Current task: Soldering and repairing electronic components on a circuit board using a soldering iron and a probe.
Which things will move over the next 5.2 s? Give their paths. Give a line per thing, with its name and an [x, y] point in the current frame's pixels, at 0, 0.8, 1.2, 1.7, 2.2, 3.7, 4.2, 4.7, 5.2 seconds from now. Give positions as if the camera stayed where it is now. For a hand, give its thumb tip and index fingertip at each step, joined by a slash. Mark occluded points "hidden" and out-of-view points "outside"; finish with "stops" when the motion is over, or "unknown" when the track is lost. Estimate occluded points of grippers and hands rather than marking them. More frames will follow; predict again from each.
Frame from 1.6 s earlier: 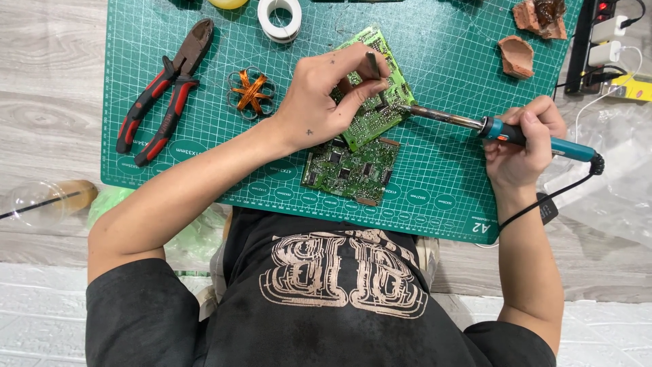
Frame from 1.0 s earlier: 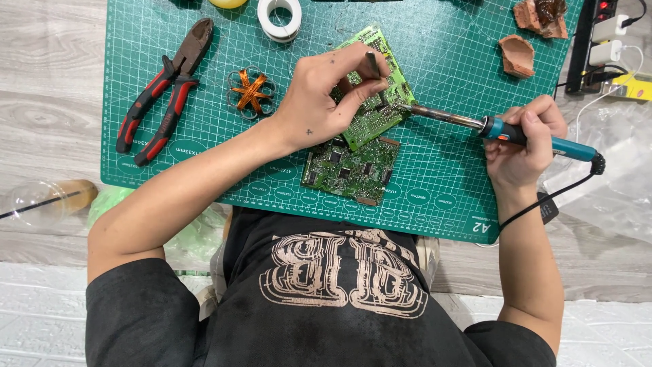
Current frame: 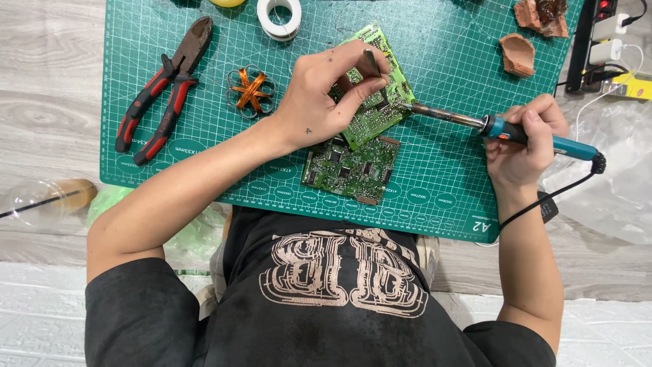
metal tweezers: [377, 73] [376, 73] [369, 66] [365, 59] [372, 65] [372, 57] [384, 44] [422, 30] [422, 29]
left hand: [383, 80]/[387, 73] [384, 80]/[388, 73] [375, 68]/[376, 61] [374, 62]/[374, 52] [379, 67]/[380, 58] [381, 60]/[378, 51] [393, 45]/[389, 33] [420, 35]/[433, 9] [419, 31]/[437, 1]

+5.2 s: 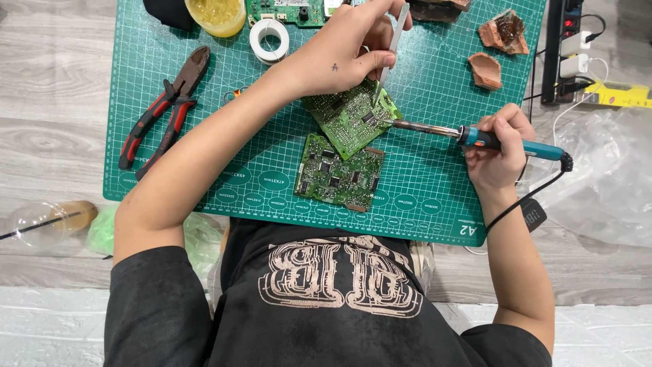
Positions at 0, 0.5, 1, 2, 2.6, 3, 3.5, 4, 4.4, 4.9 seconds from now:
metal tweezers: [393, 49] [392, 43] [389, 53] [387, 53] [383, 46] [337, 117] [336, 116] [342, 124] [344, 122] [349, 133]
left hand: [392, 51]/[404, 26] [394, 49]/[403, 23] [393, 52]/[406, 24] [390, 52]/[401, 12] [390, 39]/[381, 48] [329, 135]/[335, 135] [339, 133]/[339, 132] [344, 142]/[344, 144] [345, 138]/[343, 142] [350, 157]/[346, 165]

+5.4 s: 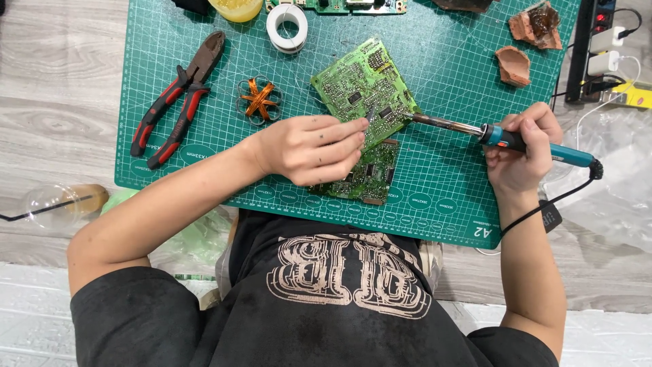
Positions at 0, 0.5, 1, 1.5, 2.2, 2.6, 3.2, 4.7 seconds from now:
right hand: [524, 117]/[513, 132] [523, 118]/[513, 132] [524, 116]/[513, 132] [524, 117]/[513, 132] [524, 118]/[513, 133] [524, 118]/[513, 133] [524, 118]/[514, 133] [539, 116]/[525, 129]

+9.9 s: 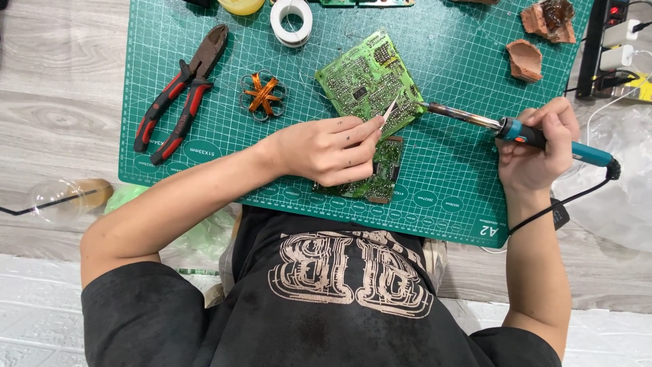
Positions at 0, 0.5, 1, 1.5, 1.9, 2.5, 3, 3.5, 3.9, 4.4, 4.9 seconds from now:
soldering iron with teal handle: [517, 131] [517, 132] [515, 132] [515, 132] [515, 132] [514, 131] [514, 132] [514, 132] [513, 132] [513, 132] [560, 97]
metal tweezers: [382, 121] [379, 119] [367, 110] [364, 113] [365, 113] [363, 110] [363, 114] [362, 113] [362, 113] [361, 114] [333, 58]
left hand: [375, 147]/[363, 156] [375, 142]/[365, 153] [370, 133]/[363, 145] [368, 140]/[365, 146] [368, 140]/[364, 148] [366, 132]/[363, 144] [367, 137]/[359, 148] [367, 136]/[361, 145] [366, 132]/[360, 144] [365, 135]/[359, 149] [334, 63]/[330, 62]
right hand: [548, 114]/[532, 126] [546, 114]/[533, 127] [548, 112]/[532, 127] [546, 112]/[531, 126] [547, 114]/[533, 126] [546, 113]/[532, 127] [547, 112]/[532, 127] [546, 114]/[533, 127] [546, 114]/[531, 128] [546, 115]/[531, 127] [587, 81]/[577, 94]

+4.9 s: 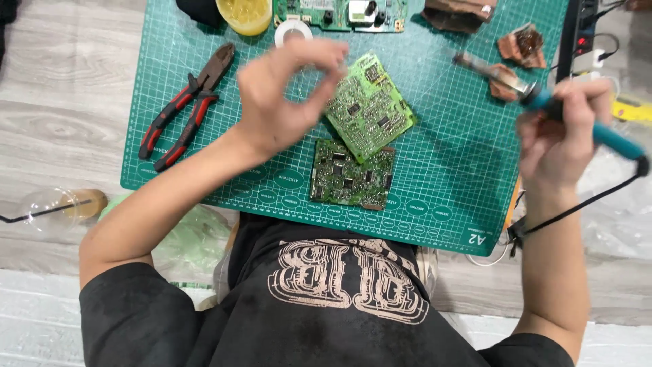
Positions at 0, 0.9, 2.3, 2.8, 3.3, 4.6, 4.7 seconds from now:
soldering iron with teal handle: [548, 104] [450, 90] [463, 67] [468, 58] [481, 52] [467, 57] [469, 60]
metal tweezers: [339, 63] [305, 39] [301, 29] [303, 26] [310, 27] [329, 43] [329, 42]
left hand: [340, 68]/[337, 67] [304, 23]/[301, 22] [302, 10]/[299, 7] [304, 6]/[301, 4] [314, 12]/[306, 10] [334, 31]/[326, 25] [334, 31]/[326, 24]
right hand: [573, 90]/[564, 102] [467, 62]/[462, 85] [477, 38]/[479, 64] [485, 27]/[484, 56] [498, 20]/[493, 48] [482, 25]/[481, 51] [484, 26]/[485, 54]

